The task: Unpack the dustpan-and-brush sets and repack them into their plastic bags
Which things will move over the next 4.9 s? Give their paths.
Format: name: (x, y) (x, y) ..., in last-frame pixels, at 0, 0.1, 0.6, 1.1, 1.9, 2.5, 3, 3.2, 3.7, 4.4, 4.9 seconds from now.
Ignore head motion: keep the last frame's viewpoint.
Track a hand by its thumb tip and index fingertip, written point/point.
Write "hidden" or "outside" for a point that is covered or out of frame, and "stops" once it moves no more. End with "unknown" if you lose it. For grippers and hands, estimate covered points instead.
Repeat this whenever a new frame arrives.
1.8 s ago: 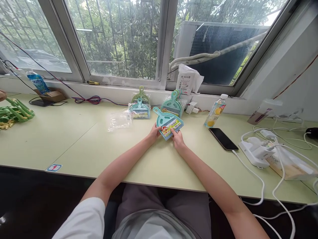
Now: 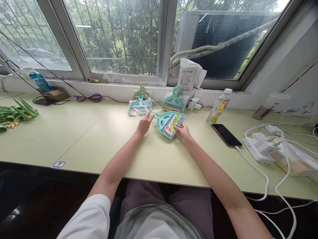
teal dustpan and brush set: (169, 123) (167, 123) (173, 115) (175, 113) (178, 111) (172, 116) (172, 113) (173, 113) (177, 111) (177, 112) (175, 114)
colorful paper label: (174, 125) (172, 124) (177, 120) (179, 118) (182, 117) (174, 119) (177, 118) (178, 118) (182, 118) (180, 120) (178, 121)
clear plastic bag: (145, 110) (152, 108) (161, 102) (166, 105) (172, 106) (168, 109) (170, 109) (170, 108) (174, 109) (176, 110) (176, 113)
left hand: (150, 121)/(156, 117) (153, 122)/(159, 117) (157, 111)/(156, 110) (162, 114)/(166, 114) (174, 123)/(160, 114) (167, 121)/(166, 118) (171, 125)/(172, 125) (172, 124)/(172, 124) (175, 130)/(180, 125) (173, 121)/(173, 120) (172, 123)/(168, 118)
right hand: (172, 126)/(175, 124) (171, 126)/(173, 123) (175, 122)/(177, 121) (176, 121)/(179, 119) (178, 121)/(180, 120) (171, 123)/(173, 122) (172, 123)/(174, 122) (174, 122)/(176, 121) (177, 121)/(180, 120) (178, 120)/(180, 119) (176, 122)/(179, 120)

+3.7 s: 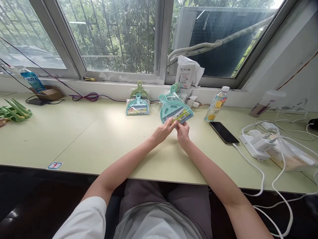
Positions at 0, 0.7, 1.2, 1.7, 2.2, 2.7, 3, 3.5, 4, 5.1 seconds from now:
teal dustpan and brush set: (175, 110) (175, 111) (173, 112) (170, 111) (171, 110) (174, 109) (173, 110) (166, 113) (167, 119) (169, 106)
colorful paper label: (180, 116) (179, 118) (176, 119) (173, 118) (174, 118) (178, 116) (176, 117) (169, 118) (168, 123) (168, 114)
clear plastic bag: (171, 107) (174, 109) (173, 111) (170, 111) (171, 111) (174, 112) (173, 113) (167, 116) (167, 120) (169, 107)
left hand: (173, 128)/(178, 124) (171, 120)/(171, 119) (170, 122)/(166, 117) (167, 120)/(162, 115) (166, 119)/(162, 114) (169, 121)/(169, 117) (170, 122)/(168, 118) (161, 122)/(160, 116) (160, 125)/(162, 124) unknown

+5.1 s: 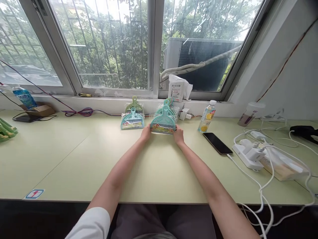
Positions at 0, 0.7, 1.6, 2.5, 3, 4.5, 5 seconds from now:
colorful paper label: (163, 128) (163, 120) stops
teal dustpan: (133, 121) (133, 121) (133, 120) (154, 146) (161, 138) (162, 139) (168, 135)
teal brush with blue bristles: (133, 119) (133, 119) (133, 119) (153, 144) (160, 136) (161, 138) (167, 133)
colorful paper label: (132, 124) (132, 124) (132, 124) (155, 153) (162, 145) (170, 139) (175, 136)
clear plastic bag: (133, 121) (133, 121) (133, 121) (154, 148) (161, 140) (150, 127) (126, 131)
right hand: (172, 128)/(172, 127) (171, 123)/(175, 121) (173, 120)/(177, 120) (166, 142)/(168, 136) (174, 134)/(175, 128) (168, 138)/(172, 136) (174, 135)/(178, 133)

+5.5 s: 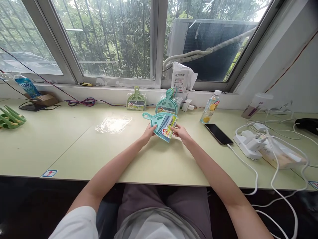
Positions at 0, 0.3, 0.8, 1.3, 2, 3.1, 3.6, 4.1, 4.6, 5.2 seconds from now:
teal dustpan: (163, 125) (160, 129) (166, 136) (158, 132) (151, 133) (173, 137) (172, 138) (170, 133) (156, 125) (158, 127)
teal brush with blue bristles: (162, 124) (160, 129) (165, 136) (179, 127) (186, 138) (173, 137) (173, 139) (170, 134) (156, 125) (158, 127)
colorful paper label: (169, 127) (200, 121) (225, 134) (225, 134) (225, 134) (225, 134) (225, 134) (225, 134) (222, 132) (211, 130)
left hand: (157, 123)/(157, 122) (152, 122)/(153, 124) (159, 124)/(161, 128) (150, 122)/(153, 125) (143, 125)/(141, 129) (156, 132)/(162, 129) (156, 133)/(161, 133) (168, 133)/(167, 127) (153, 123)/(153, 122) (154, 125)/(153, 124)
right hand: (170, 127)/(172, 127) (204, 122)/(194, 123) (163, 128)/(165, 130) (179, 121)/(178, 125) (181, 131)/(184, 131) (168, 132)/(169, 132) (165, 134)/(166, 133) (171, 122)/(171, 125) (215, 130)/(217, 128) (203, 128)/(201, 127)

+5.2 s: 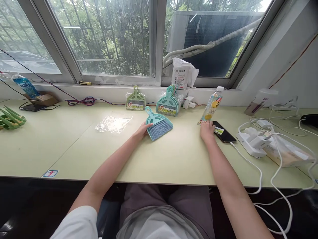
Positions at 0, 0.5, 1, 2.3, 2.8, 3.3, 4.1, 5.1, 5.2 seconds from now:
teal dustpan: (158, 125) (158, 125) (161, 128) (164, 121) (167, 123) (162, 127) (160, 127) (164, 119) (165, 118)
teal brush with blue bristles: (158, 125) (158, 125) (161, 127) (163, 120) (166, 121) (161, 125) (159, 126) (163, 117) (164, 116)
colorful paper label: (213, 128) (208, 121) (164, 135) (166, 126) (170, 126) (166, 129) (164, 130) (167, 124) (167, 123)
clear plastic bag: (113, 124) (113, 124) (113, 124) (113, 124) (122, 120) (137, 119) (144, 116) (154, 109) (156, 108)
left hand: (154, 124)/(153, 122) (154, 124)/(154, 121) (159, 127)/(161, 124) (158, 122)/(158, 118) (130, 123)/(137, 123) (141, 123)/(141, 124) (144, 121)/(146, 119) (151, 116)/(153, 112) (151, 117)/(151, 110)
right hand: (205, 126)/(203, 125) (210, 121)/(210, 119) (164, 132)/(163, 132) (167, 126)/(169, 125) (171, 126)/(172, 124) (168, 129)/(168, 127) (164, 129)/(166, 127) (169, 124)/(170, 123) (169, 124)/(171, 122)

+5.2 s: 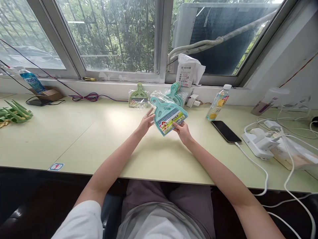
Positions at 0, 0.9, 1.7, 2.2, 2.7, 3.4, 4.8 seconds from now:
teal dustpan: (169, 116) (172, 115) (172, 115) (171, 115) (160, 115) (167, 120) (168, 105)
teal brush with blue bristles: (168, 114) (171, 114) (171, 114) (171, 114) (159, 114) (166, 118) (168, 103)
colorful paper label: (172, 121) (175, 122) (174, 122) (173, 123) (162, 119) (168, 126) (168, 111)
clear plastic bag: (161, 105) (168, 111) (171, 115) (170, 117) (160, 117) (167, 121) (168, 105)
left hand: (155, 115)/(154, 107) (169, 125)/(163, 116) (164, 120)/(165, 118) (168, 126)/(167, 122) (155, 122)/(156, 119) (163, 126)/(163, 123) (156, 111)/(158, 110)
right hand: (173, 122)/(175, 120) (174, 122)/(176, 121) (174, 122)/(177, 120) (174, 123)/(176, 120) (178, 126)/(176, 117) (175, 125)/(180, 116) (177, 115)/(177, 112)

